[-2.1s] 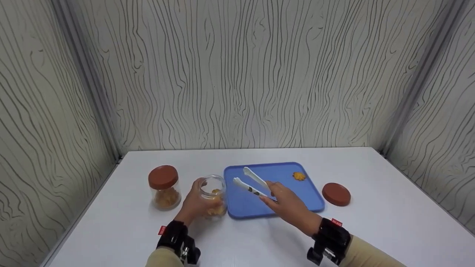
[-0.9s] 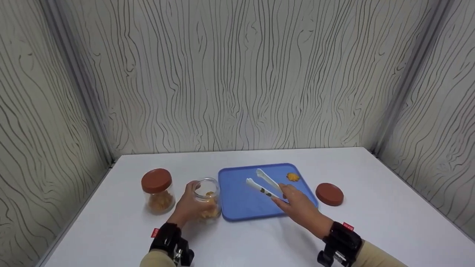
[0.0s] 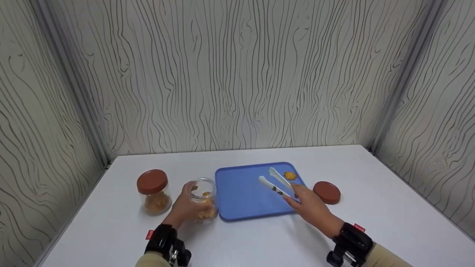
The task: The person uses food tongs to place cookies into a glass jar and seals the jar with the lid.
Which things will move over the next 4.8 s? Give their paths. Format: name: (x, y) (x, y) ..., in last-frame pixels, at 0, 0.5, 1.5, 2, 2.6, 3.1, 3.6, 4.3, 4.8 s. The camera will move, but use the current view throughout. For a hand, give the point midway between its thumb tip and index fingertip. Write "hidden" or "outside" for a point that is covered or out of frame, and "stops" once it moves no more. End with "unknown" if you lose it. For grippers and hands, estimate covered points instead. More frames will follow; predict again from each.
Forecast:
white food tongs: (289, 192) (297, 191) (304, 190) (306, 189) (307, 189) (307, 188) stops
right hand: (293, 197) (300, 197) (309, 196) stops

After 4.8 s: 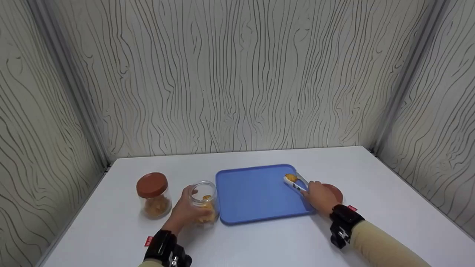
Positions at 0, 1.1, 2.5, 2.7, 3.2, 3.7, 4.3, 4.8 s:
white food tongs: (305, 189) (309, 189) (301, 188) (299, 188) (291, 187) (280, 187) (272, 187) (265, 188)
small orange cookie: (291, 178) (291, 178) (279, 175) (275, 175) (266, 174) (256, 175) (246, 177) (238, 178)
right hand: (312, 200) (315, 198) (307, 196) (305, 196) (297, 195) (288, 195) (279, 196) (272, 197)

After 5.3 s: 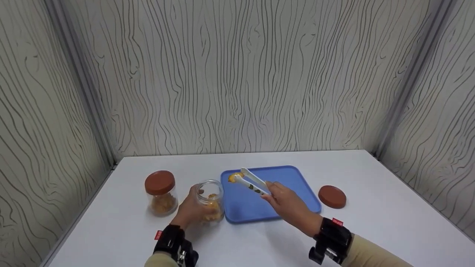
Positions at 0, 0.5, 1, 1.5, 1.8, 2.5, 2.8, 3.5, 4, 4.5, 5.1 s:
white food tongs: (262, 188) (251, 188) (243, 189) (238, 191) (240, 192) (261, 193) (266, 194) (278, 195) (285, 196) (293, 199) (301, 204)
small orange cookie: (235, 178) (223, 179) (215, 181) (209, 182) hidden hidden hidden hidden hidden hidden hidden
right hand: (268, 196) (257, 196) (249, 197) (243, 199) (246, 200) (267, 200) (271, 200) (283, 200) (290, 201) (298, 204) (306, 209)

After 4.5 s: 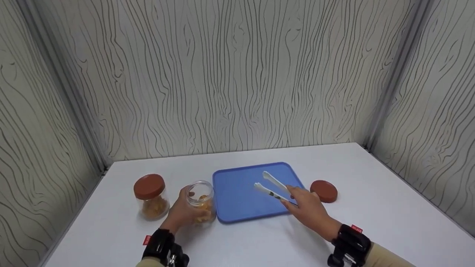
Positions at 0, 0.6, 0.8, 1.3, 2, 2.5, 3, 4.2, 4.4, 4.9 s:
white food tongs: (285, 196) (294, 200) (297, 201) (304, 205) (311, 209) stops
red-brown jar lid: (324, 191) (324, 191) (324, 191) (324, 191) (324, 191) (324, 191) (324, 191) (322, 190) (322, 187) (314, 183)
right hand: (289, 201) (298, 205) (300, 207) (306, 212) (312, 220) (317, 206) (323, 198) (323, 195) (323, 193) (314, 189)

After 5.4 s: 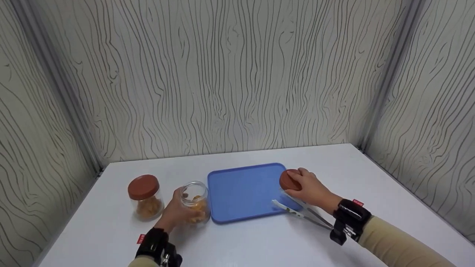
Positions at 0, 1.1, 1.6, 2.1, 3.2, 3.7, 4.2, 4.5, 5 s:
red-brown jar lid: (292, 180) (263, 189) (248, 191) (240, 194) (218, 197) (209, 197) (199, 193) (194, 190) (191, 190)
right hand: (292, 188) (264, 198) (248, 200) (241, 203) (220, 206) (210, 207) (200, 203) (194, 201) (189, 201)

